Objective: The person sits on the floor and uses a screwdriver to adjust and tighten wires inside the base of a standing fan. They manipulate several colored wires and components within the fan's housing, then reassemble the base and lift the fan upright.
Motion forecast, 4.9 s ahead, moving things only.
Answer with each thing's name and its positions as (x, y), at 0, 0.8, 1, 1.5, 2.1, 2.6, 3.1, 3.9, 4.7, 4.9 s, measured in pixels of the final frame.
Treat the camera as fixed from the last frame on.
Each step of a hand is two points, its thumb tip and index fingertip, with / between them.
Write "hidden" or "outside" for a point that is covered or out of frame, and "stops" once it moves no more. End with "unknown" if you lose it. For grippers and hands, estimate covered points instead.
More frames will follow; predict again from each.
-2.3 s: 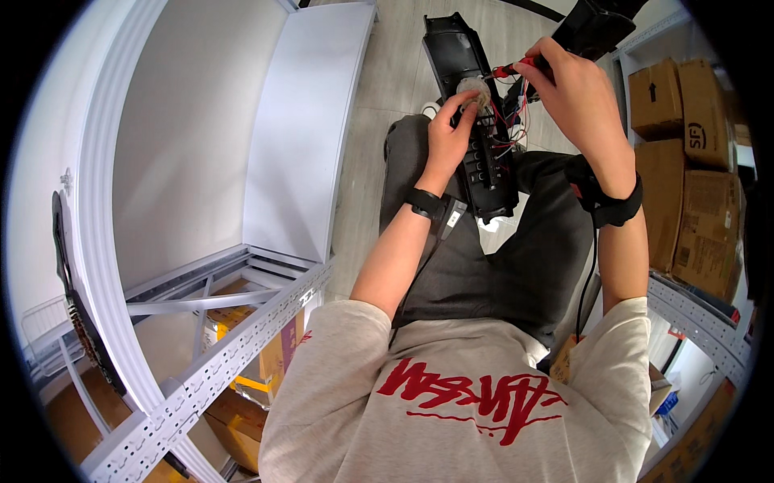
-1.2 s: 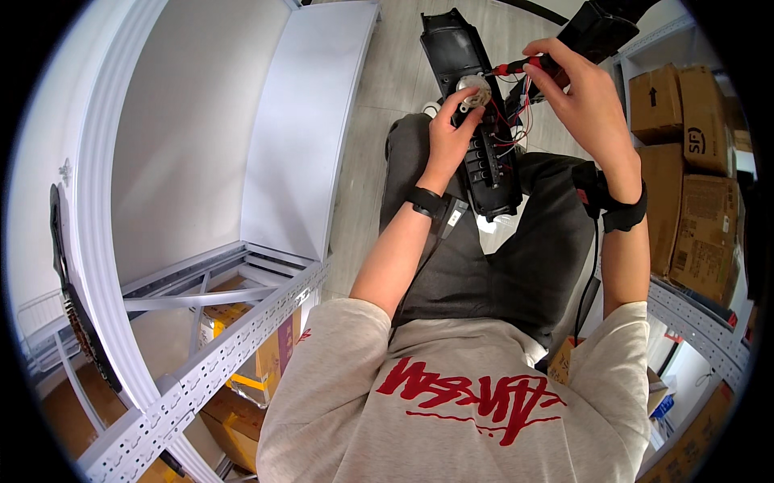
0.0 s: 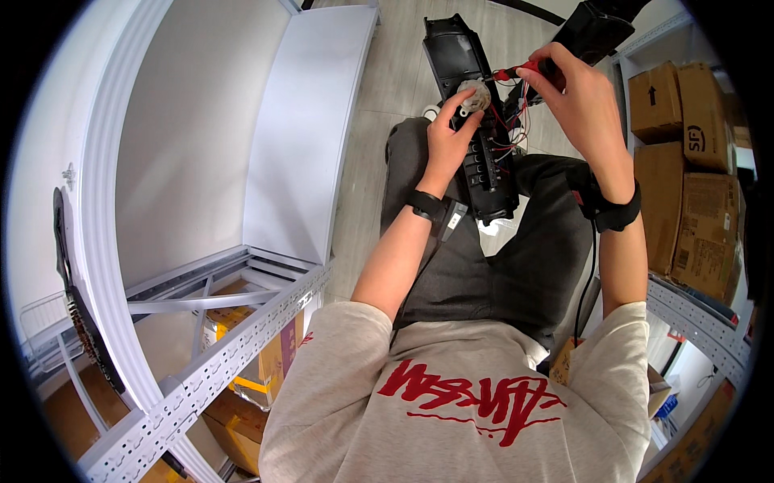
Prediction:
red and black screwdriver: (515, 72) (513, 62) (510, 68) (526, 86) (520, 108) (521, 112) (520, 113) (514, 123) stops
left hand: (481, 115)/(473, 91) (481, 114)/(472, 90) (481, 116)/(473, 90) (480, 112)/(471, 90) (473, 109)/(471, 92) (471, 109)/(470, 92) (468, 107)/(470, 93) (467, 107)/(468, 93) (476, 118)/(470, 90) (476, 118)/(470, 90)
right hand: (527, 69)/(539, 62) (525, 63)/(537, 54) (521, 68)/(531, 60) (546, 90)/(555, 80) (539, 113)/(547, 102) (541, 118)/(547, 106) (539, 121)/(547, 110) (520, 137)/(541, 124) stops

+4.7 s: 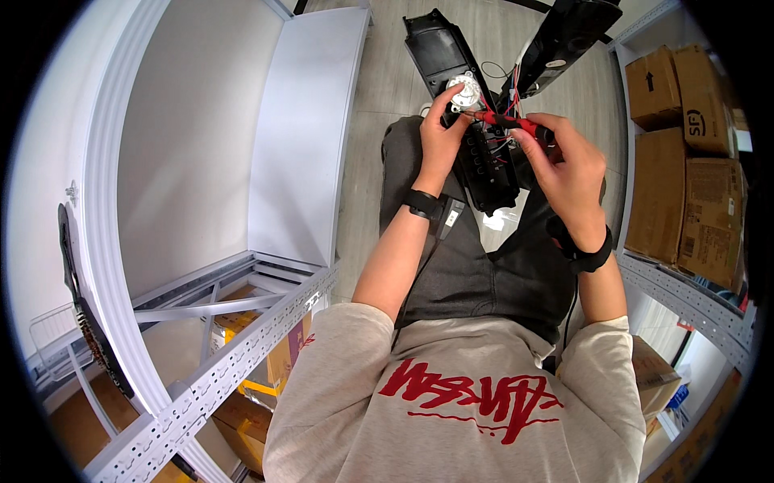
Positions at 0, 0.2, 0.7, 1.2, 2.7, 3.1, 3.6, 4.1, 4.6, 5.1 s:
red and black screwdriver: (505, 121) (501, 119) (494, 117) (495, 111) (495, 107) (497, 110) (493, 108) stops
right hand: (518, 133)/(534, 119) (513, 132)/(528, 117) (499, 131)/(520, 118) (499, 116)/(517, 95) (512, 114)/(531, 106) (508, 115)/(531, 105) (508, 115)/(528, 106) (511, 112)/(528, 105) (509, 109)/(522, 97) (504, 109)/(517, 95)

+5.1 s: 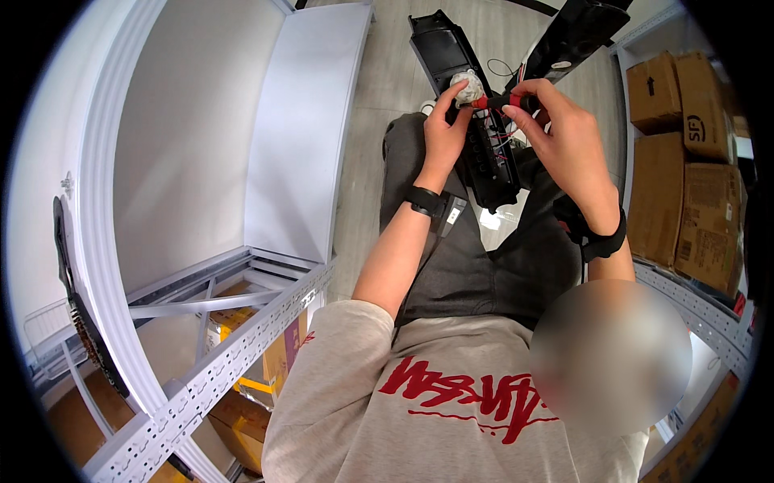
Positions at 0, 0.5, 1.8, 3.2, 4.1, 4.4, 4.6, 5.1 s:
red and black screwdriver: (497, 101) (498, 97) (594, 117) (562, 58) stops
black fan control panel cover: (467, 112) (466, 111) (448, 93) (519, 26) (517, 18) (518, 17) (514, 20) (513, 20)
white round timer mechanism: (467, 88) (465, 87) (450, 79) hidden hidden hidden hidden hidden
black standing fan: (577, 35) (577, 35) (577, 35) (519, 36) (521, 38) stops
left hand: (470, 108)/(465, 83) (469, 106)/(463, 82) (454, 98)/(432, 69) (478, 45)/(476, 33) (480, 57)/(483, 47) (479, 47)/(484, 38) (481, 53)/(484, 44) (470, 44)/(476, 37)
right hand: (510, 108)/(524, 94) (512, 100)/(526, 93) (641, 103)/(630, 89) (556, 41)/(539, 32) (550, 52)/(537, 44) stops

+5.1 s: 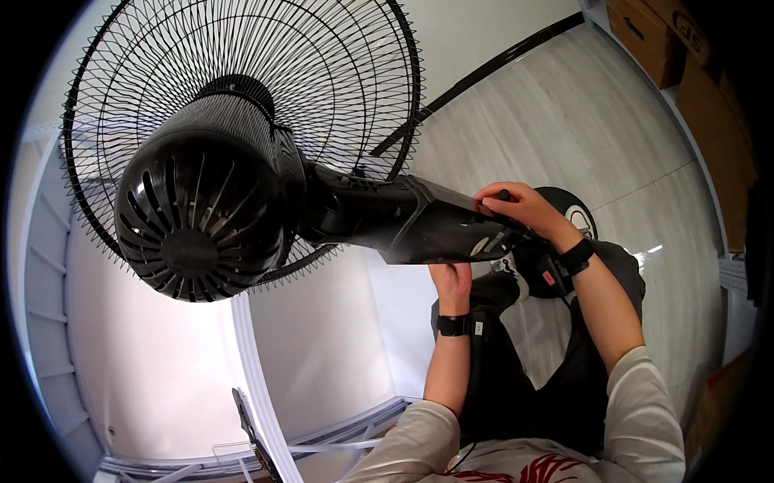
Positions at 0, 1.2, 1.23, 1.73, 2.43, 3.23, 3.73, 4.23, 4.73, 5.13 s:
red and black screwdriver: (503, 197) (505, 195) (505, 195) (505, 194) (520, 206) (540, 223) (551, 234) (570, 221) stops
black fan control panel cover: (443, 191) (448, 194) (447, 194) (446, 196) (456, 193) (452, 189) (486, 169) (521, 149) stops
black standing fan: (440, 229) (444, 232) (443, 233) (445, 235) (442, 231) (436, 226) (469, 186) (519, 150) stops
left hand: (433, 239)/(437, 221) (434, 245)/(440, 226) (434, 245)/(440, 227) (432, 251)/(438, 230) (456, 261)/(439, 227) (472, 238)/(480, 227) (489, 237)/(493, 221) (501, 222)/(507, 204) (513, 223)/(514, 205) (499, 221)/(510, 206)
right hand: (485, 204)/(476, 203) (485, 202)/(477, 205) (484, 202)/(477, 205) (483, 203)/(478, 205) (498, 204)/(505, 214) (500, 204)/(508, 222) (510, 191)/(521, 214) (544, 177)/(545, 191) (545, 172)/(545, 189) (546, 166)/(546, 184)

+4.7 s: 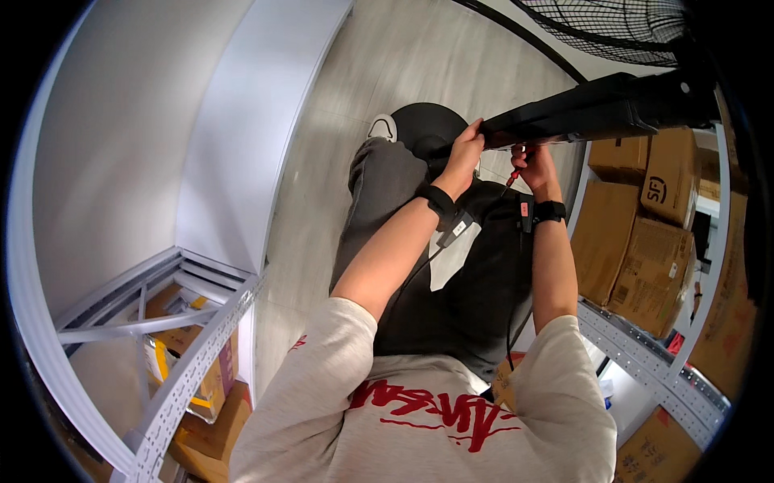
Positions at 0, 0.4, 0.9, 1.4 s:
black fan control panel cover: (550, 106) (554, 109) (564, 109) (570, 116)
black standing fan: (568, 117) (574, 120) (582, 122) (587, 128)

